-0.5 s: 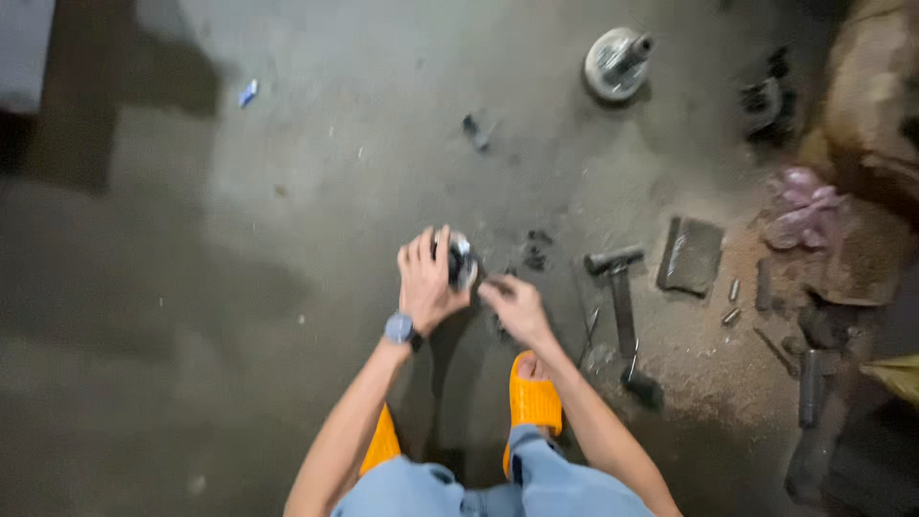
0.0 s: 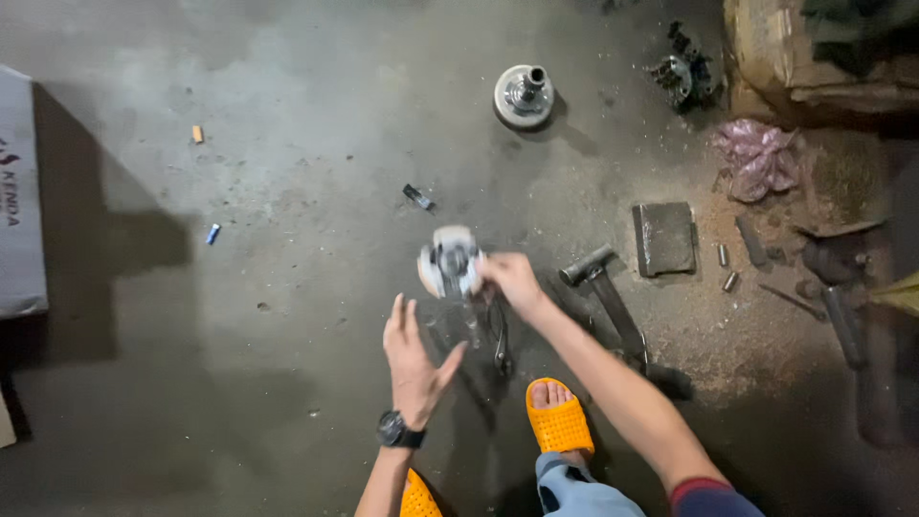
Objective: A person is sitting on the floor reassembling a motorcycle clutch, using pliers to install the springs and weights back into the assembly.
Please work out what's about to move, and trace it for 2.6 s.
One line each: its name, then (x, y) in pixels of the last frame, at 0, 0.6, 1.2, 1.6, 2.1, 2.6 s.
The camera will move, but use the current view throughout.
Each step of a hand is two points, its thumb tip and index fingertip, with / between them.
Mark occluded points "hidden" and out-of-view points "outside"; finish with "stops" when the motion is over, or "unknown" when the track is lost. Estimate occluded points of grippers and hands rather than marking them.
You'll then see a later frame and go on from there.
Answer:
round metal clutch assembly: (451, 263) (508, 149) stops
metal hammer: (605, 293) (605, 293) (581, 226) stops
dark metal pliers: (498, 339) (498, 339) (498, 339) (498, 339) (499, 344) (673, 295)
left hand: (463, 342)/(409, 300) (439, 418)/(432, 401) (460, 416)/(453, 400) (464, 411)/(458, 396) (458, 410)/(451, 395) (448, 435)/(443, 423)
right hand: (473, 265)/(477, 279) (573, 276)/(570, 275) (577, 253)/(596, 245) (581, 304)/(585, 304) (506, 346)/(507, 343) (686, 301)/(685, 286)

